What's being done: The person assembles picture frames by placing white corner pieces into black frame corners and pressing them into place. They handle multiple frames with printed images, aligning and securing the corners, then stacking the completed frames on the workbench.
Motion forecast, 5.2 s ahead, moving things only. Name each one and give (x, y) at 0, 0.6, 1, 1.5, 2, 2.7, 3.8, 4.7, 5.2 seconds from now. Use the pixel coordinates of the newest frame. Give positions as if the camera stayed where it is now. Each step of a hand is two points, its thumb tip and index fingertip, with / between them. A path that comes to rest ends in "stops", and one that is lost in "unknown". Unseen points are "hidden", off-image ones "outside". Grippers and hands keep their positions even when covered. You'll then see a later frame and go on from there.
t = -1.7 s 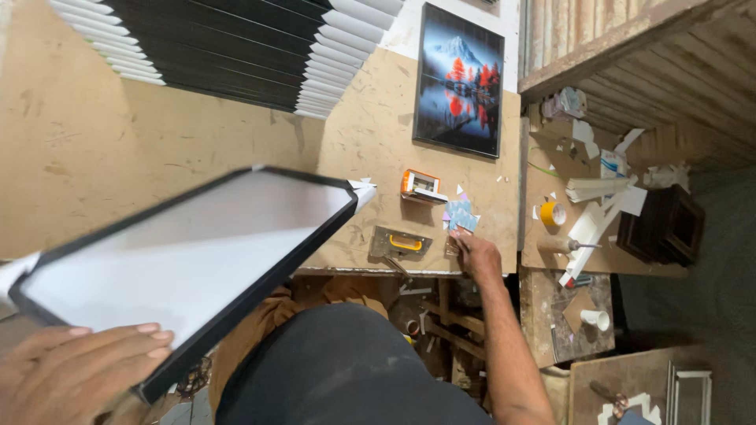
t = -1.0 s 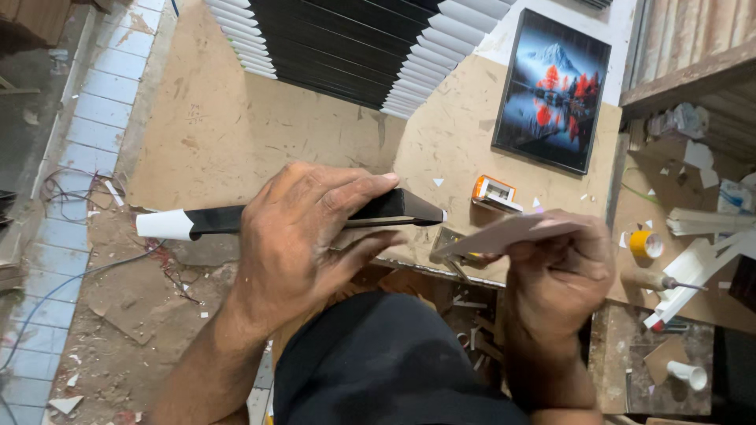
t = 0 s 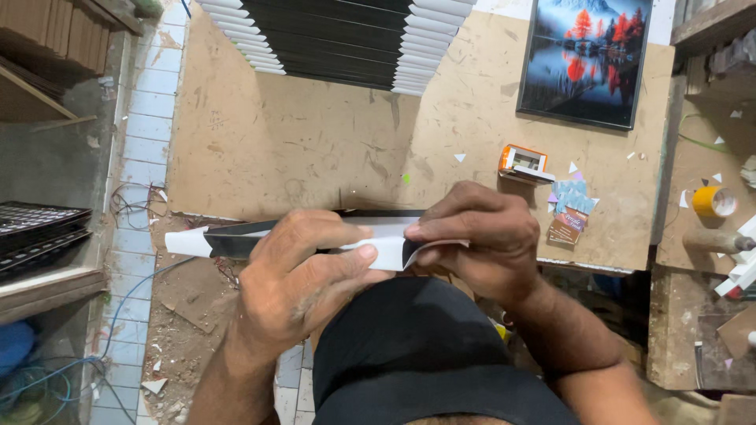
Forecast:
black frame with green sunset landscape print: (319, 234) (325, 231) (347, 202) (343, 189) (341, 194) (348, 188) outside outside outside
metal staple gun with yellow handle: (502, 227) (502, 227) (495, 227) (482, 228) (462, 224) (494, 215) (514, 213) stops
white card corner piece: (396, 251) (391, 227) (446, 223) (445, 215) (443, 213) (443, 215) hidden hidden hidden
left hand: (388, 278)/(370, 250) (385, 249)/(378, 206) (455, 238)/(449, 223) (455, 223)/(448, 213) (455, 224)/(451, 204) (391, 258)/(393, 242) unknown
right hand: (412, 262)/(413, 231) (453, 190)/(460, 194) (484, 247)/(494, 216) (475, 230)/(491, 224) (457, 233)/(479, 228) (486, 228)/(504, 207) outside outside (460, 117)/(469, 96)

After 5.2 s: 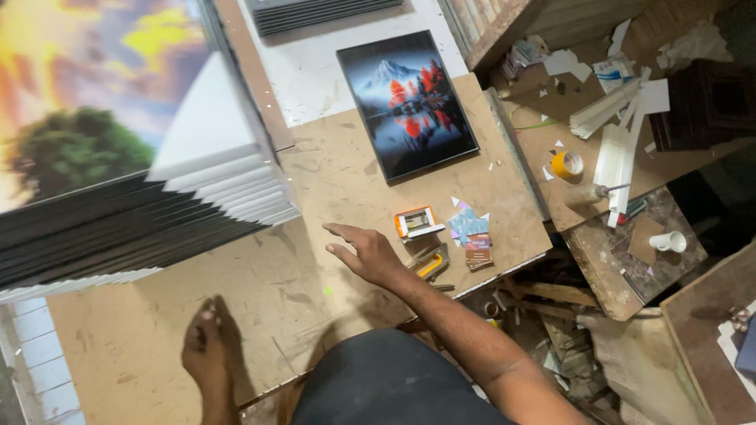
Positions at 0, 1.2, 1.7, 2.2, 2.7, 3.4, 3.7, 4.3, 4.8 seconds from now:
black frame with mountain and red trees print: (408, 106) (413, 142) (356, 299) (335, 362) (344, 353) (336, 400) (329, 398) (344, 397) (351, 419)
white card corner piece: hidden hidden hidden (488, 248) (482, 251) (411, 299) (387, 344) (399, 355) (431, 383)
left hand: (207, 307)/(208, 300) (372, 167)/(374, 163) (355, 303)/(335, 290) (316, 403)/(300, 384) (315, 398)/(292, 380) (422, 355)/(373, 333) (396, 358)/(356, 351) (412, 382)/(395, 371) (446, 411)/(425, 378)
right hand: (330, 249)/(328, 225) (471, 189)/(466, 191) (724, 361)/(696, 363) (495, 261)/(493, 231) (490, 260)/(484, 247) (444, 296)/(443, 270) (414, 320)/(410, 306) (429, 353)/(411, 327) (398, 364)/(427, 363)

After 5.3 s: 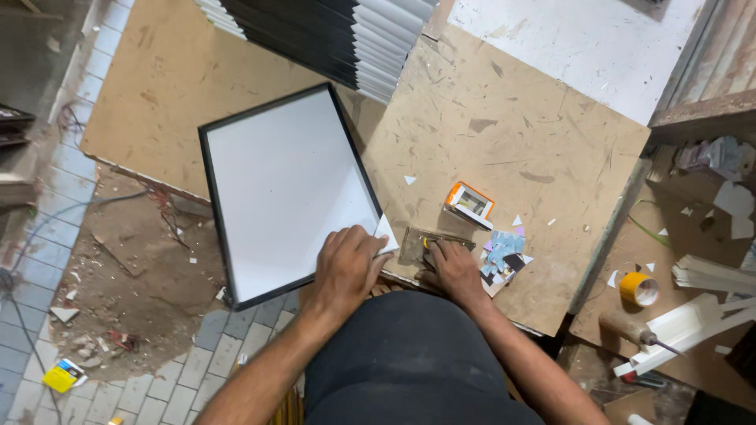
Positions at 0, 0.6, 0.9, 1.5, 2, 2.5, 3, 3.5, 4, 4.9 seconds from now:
black frame with mountain and red trees print: (293, 195) (282, 182) (280, 184) (286, 177) (272, 196) (310, 261) (197, 218) (164, 217) (193, 233) (257, 168)
metal staple gun with yellow handle: (430, 250) (406, 244) (407, 243) (438, 265) (447, 268) (447, 268) (447, 268) (447, 268) (447, 268) (439, 273)
white card corner piece: (385, 234) (383, 226) (382, 225) (388, 229) (403, 210) (441, 263) hidden hidden hidden (356, 106)
white card corner piece: hidden hidden hidden hidden (513, 266) (532, 255) (415, 245) (310, 255) (304, 292) (365, 222)
left hand: (390, 255)/(385, 239) (392, 240)/(393, 223) (394, 239)/(393, 219) (336, 264)/(326, 257) (239, 310)/(239, 297) (257, 294)/(251, 253) (322, 254)/(318, 184) (296, 266)/(223, 226) (293, 318)/(262, 277) (375, 237)/(373, 222)
right hand: (415, 271)/(426, 240) (400, 252)/(416, 247) (394, 251)/(417, 244) (427, 277)/(445, 264) (491, 296)/(511, 269) (556, 269)/(557, 268) (440, 271)/(460, 268) (360, 259)/(377, 253) (328, 288)/(340, 273) (426, 292)/(444, 262)

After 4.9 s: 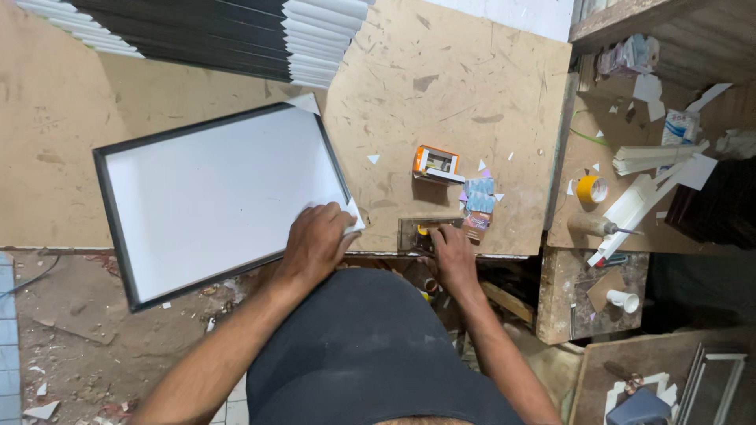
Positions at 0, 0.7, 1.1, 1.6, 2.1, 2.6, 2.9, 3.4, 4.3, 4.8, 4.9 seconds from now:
black frame with mountain and red trees print: (222, 201) (217, 196) (215, 199) (221, 193) (224, 198) (267, 274) (204, 295) (150, 309) (224, 324) (281, 336) (298, 332)
metal staple gun with yellow handle: (425, 236) (375, 227) (372, 226) (419, 226) stops
white card corner piece: (305, 103) (291, 101) (288, 103) (299, 99) (304, 97) hidden hidden hidden hidden hidden hidden
white card corner piece: (353, 217) (346, 211) (343, 214) (353, 212) (365, 207) (401, 210) (386, 238) hidden hidden (457, 257) (461, 254)
white card corner piece: hidden hidden hidden hidden (481, 225) (478, 217) (512, 203) (362, 241) (317, 295) (367, 342) (371, 346)
left hand: (367, 229)/(361, 215) (364, 220)/(359, 208) (362, 220)/(356, 210) (279, 264)/(259, 249) (204, 299)/(192, 293) (208, 339)/(210, 304) (242, 310)/(219, 271) (323, 311)/(275, 252) (328, 333)/(302, 325) (366, 370)/(365, 332) (363, 375)/(369, 340)
right hand: (421, 258)/(429, 226) (374, 240)/(385, 231) (362, 235)/(374, 227) (407, 237)/(426, 223) (482, 241)/(480, 227) (470, 231)/(471, 224) (503, 207)/(504, 210) (410, 256)/(437, 234) (367, 305)/(384, 263) (337, 312)/(372, 318) (342, 312)/(375, 308)

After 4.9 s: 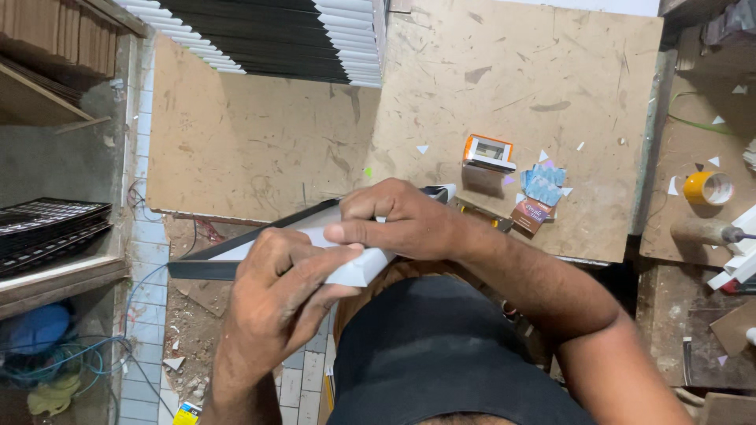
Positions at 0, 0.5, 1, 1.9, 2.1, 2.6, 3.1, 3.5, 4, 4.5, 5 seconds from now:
black frame with mountain and red trees print: (295, 238) (306, 202) (303, 194) (308, 195) (310, 188) (299, 208) (280, 210) (215, 172) (192, 169) (239, 189) (274, 178)
metal staple gun with yellow handle: (484, 216) (460, 218) (448, 217) (446, 221) (470, 228) (470, 222) stops
white card corner piece: hidden (226, 169) (225, 178) (225, 179) (232, 175) (208, 188) (157, 214) (116, 183) (95, 177) (133, 189) (152, 183)
white card corner piece: (448, 191) (309, 104) (299, 104) (300, 104) (309, 99) (318, 113) hidden hidden hidden hidden hidden
white card corner piece: (358, 266) (400, 217) (401, 207) (403, 211) (412, 209) (434, 202) (414, 181) hidden hidden hidden hidden
white card corner piece: hidden hidden hidden hidden hidden (534, 208) (556, 169) (415, 164) (313, 163) (328, 199) (324, 172)
left hand: (346, 286)/(343, 244) (408, 232)/(401, 216) (413, 215)/(405, 201) (400, 231)/(392, 206) (334, 270)/(342, 261) (289, 319)/(290, 301) (279, 238)/(264, 208) (332, 206)/(264, 126) (317, 184)/(200, 139) (324, 228)/(284, 187) (330, 209)/(316, 146)
right hand: (337, 235)/(375, 244) (448, 235)/(460, 204) (434, 225)/(456, 219) (438, 229)/(461, 219) (468, 243)/(481, 223) (526, 226)/(537, 202) (579, 173)/(585, 173) (435, 174)/(452, 149) (363, 169)/(373, 153) (350, 183)/(357, 181) (424, 137)/(428, 151)

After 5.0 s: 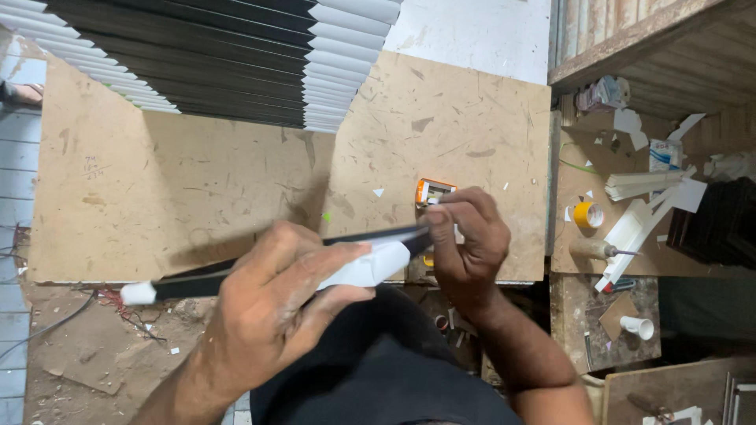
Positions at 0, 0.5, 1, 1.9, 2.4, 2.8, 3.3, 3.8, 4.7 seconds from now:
black frame with mountain and red trees print: (289, 266) (232, 221) (226, 221) (230, 230) (247, 239) (279, 308) (370, 317) (401, 84) (541, 205)
metal staple gun with yellow handle: (423, 264) (429, 266) (375, 253) (369, 254) (431, 254) (431, 255) (435, 255) stops
white card corner piece: (138, 292) (182, 314) (188, 308) (188, 319) (197, 332) (158, 415) (79, 348) outside (478, 57)
white card corner piece: hidden (127, 197) (125, 201) (123, 210) (134, 220) (116, 225) (83, 235) (23, 253) (433, 291)
white card corner piece: (369, 266) (348, 234) (341, 233) (341, 240) (351, 249) (383, 234) (525, 288) outside (741, 159)
left hand: (371, 301)/(365, 243) (363, 243)/(356, 232) (362, 242)/(355, 225) (359, 248)/(355, 224) (285, 279)/(293, 266) (291, 317)/(277, 301) (324, 384)/(275, 376) outside (431, 238)/(427, 198)
right hand: (435, 213)/(430, 221) (429, 286)/(429, 255) (372, 261)/(383, 253) (358, 263)/(370, 247) (419, 272)/(429, 265) (432, 283)/(442, 267) (485, 288)/(479, 270) (601, 218)/(563, 157) (699, 308)/(672, 260)

